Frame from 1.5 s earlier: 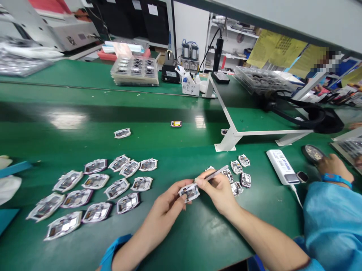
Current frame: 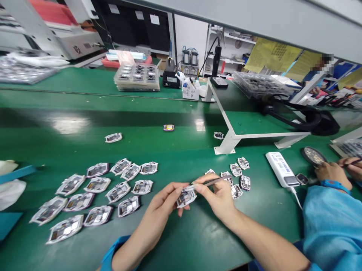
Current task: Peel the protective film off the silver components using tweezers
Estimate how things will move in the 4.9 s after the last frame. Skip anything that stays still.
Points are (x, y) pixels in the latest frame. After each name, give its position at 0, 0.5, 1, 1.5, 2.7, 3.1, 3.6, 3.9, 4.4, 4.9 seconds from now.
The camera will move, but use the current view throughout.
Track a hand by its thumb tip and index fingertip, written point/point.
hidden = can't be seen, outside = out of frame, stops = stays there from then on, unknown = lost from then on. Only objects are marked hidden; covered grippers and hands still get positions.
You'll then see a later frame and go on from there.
metal tweezers: (210, 182) (214, 196) (212, 190) (211, 189) (208, 185) (209, 186) (212, 187) (213, 189) (210, 186) (206, 204)
silver watch-case component: (186, 196) (183, 200) (184, 201) (185, 202) (183, 200) (183, 200) (183, 198) (183, 197) (186, 194) (167, 143)
left hand: (186, 186)/(191, 188) (187, 187)/(188, 194) (187, 187)/(190, 195) (190, 189)/(189, 196) (190, 189)/(188, 195) (189, 188)/(188, 195) (189, 188)/(192, 189) (188, 187)/(191, 189) (193, 203)/(189, 188) (177, 147)/(173, 143)
right hand: (195, 185)/(195, 185) (191, 199)/(190, 200) (193, 194)/(193, 196) (192, 193)/(191, 193) (193, 188)/(193, 190) (195, 188)/(194, 189) (195, 189)/(195, 190) (194, 190)/(194, 191) (196, 188)/(194, 188) (188, 207)/(188, 204)

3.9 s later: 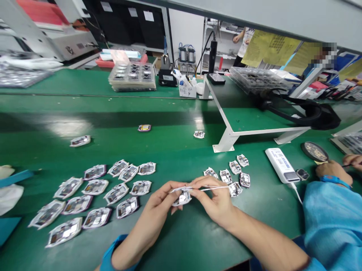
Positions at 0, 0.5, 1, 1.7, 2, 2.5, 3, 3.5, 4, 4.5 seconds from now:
metal tweezers: (210, 188) (207, 185) (204, 204) (203, 200) (213, 189) (212, 178) (211, 182) (212, 182) (211, 185) (209, 191)
silver watch-case component: (182, 196) (185, 193) (165, 143) (155, 137) stops
silver watch-case component: (199, 135) (199, 135) (199, 135) (202, 132) (207, 148) (186, 194) (169, 193) (176, 191) (172, 191) (173, 195)
left hand: (185, 187)/(189, 188) (191, 203)/(187, 187) (174, 146)/(170, 142) (195, 139)/(192, 134) (196, 154)/(189, 146) (187, 194)/(187, 175) (184, 188)/(186, 178) (189, 190)/(190, 179) (186, 190)/(190, 180) (184, 189)/(189, 182)
right hand: (192, 190)/(191, 191) (193, 188)/(192, 187) (185, 207)/(185, 205) (187, 205)/(189, 196) (197, 191)/(198, 186) (194, 181)/(195, 179) (194, 187)/(193, 185) (194, 183)/(194, 182) (192, 187)/(191, 186) (187, 194)/(186, 194)

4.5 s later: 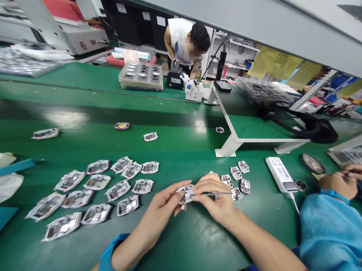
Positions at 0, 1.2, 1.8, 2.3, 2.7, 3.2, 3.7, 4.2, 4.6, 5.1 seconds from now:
metal tweezers: (214, 193) (215, 179) (216, 178) (216, 180) (211, 186) (211, 185) (214, 181) stops
left hand: (189, 190)/(193, 184) (192, 194)/(192, 185) (194, 196)/(193, 185) (193, 196)/(193, 185) (191, 189)/(191, 187) (187, 187)/(191, 187) (189, 190)/(193, 188) (192, 195)/(195, 189) (192, 197)/(196, 190) (188, 198)/(194, 192)
right hand: (193, 195)/(191, 195) (198, 184)/(199, 184) (199, 182)/(200, 183) (199, 184)/(200, 185) (197, 187)/(196, 188) (196, 187)/(196, 188) (197, 183)/(198, 185) (197, 182)/(197, 186) (197, 183)/(198, 186) (196, 186)/(197, 187)

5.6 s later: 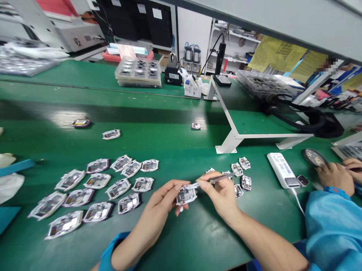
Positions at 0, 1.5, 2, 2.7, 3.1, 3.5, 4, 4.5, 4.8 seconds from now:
metal tweezers: (214, 180) (219, 216) (219, 202) (210, 186) (211, 187) (213, 185) (210, 189) (211, 187) (214, 189)
silver watch-case component: (186, 195) (184, 202) (185, 200) (186, 200) (187, 200) (188, 198) stops
left hand: (186, 183)/(190, 187) (191, 188)/(189, 196) (189, 188)/(191, 192) (193, 187)/(192, 197) (194, 188)/(193, 197) (193, 187)/(194, 193) stops
right hand: (199, 182)/(199, 180) (194, 210)/(187, 213) (195, 200)/(192, 201) (197, 188)/(196, 189) (197, 189)/(196, 191) (199, 186)/(198, 189) (196, 191)/(194, 191) stops

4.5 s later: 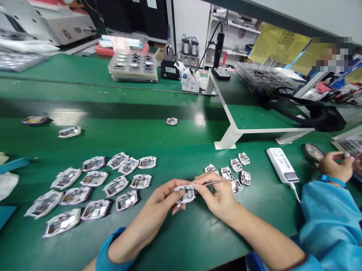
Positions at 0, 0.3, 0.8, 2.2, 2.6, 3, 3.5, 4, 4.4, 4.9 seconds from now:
metal tweezers: (209, 184) (212, 185) (212, 194) (203, 195) (212, 184) (217, 177) (224, 168) (211, 179) (210, 178) (212, 172)
silver watch-case component: (185, 193) (185, 193) (180, 196) (149, 127) (136, 126) (124, 124) stops
purple-edged silver watch-case component: (172, 121) (172, 121) (172, 121) (172, 121) (162, 118) (166, 122) (194, 178) (193, 194) (188, 189) (185, 188)
left hand: (190, 187)/(192, 187) (189, 185)/(191, 187) (188, 187)/(190, 189) (160, 128)/(151, 131) (167, 121)/(158, 120) (174, 128)/(162, 123) (195, 183)/(190, 168) (196, 199)/(195, 183) (193, 191)/(193, 180) (186, 186)/(190, 179)
right hand: (195, 185)/(194, 186) (194, 187)/(193, 187) (190, 193)/(188, 196) (190, 202)/(191, 196) (175, 201)/(182, 192) (178, 202)/(184, 192) (205, 172)/(205, 170) (192, 184)/(194, 184) (193, 183)/(196, 181) (193, 180)/(196, 180)

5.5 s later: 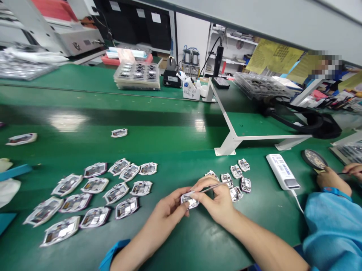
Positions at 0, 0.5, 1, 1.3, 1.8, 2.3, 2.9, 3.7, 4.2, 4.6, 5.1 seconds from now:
metal tweezers: (207, 188) (209, 194) (213, 180) (213, 179) (214, 178) (213, 180) (213, 182) (213, 183) stops
left hand: (194, 202)/(198, 193) (194, 201)/(198, 191) (191, 193)/(192, 187) (192, 196)/(193, 188) (190, 197)/(192, 188) (188, 195)/(191, 188) stops
right hand: (191, 192)/(193, 193) (187, 197)/(189, 199) (196, 185)/(198, 184) (196, 184)/(198, 185) (197, 183)/(200, 183) (196, 184)/(199, 184) (196, 186)/(198, 186) (196, 188)/(198, 187) stops

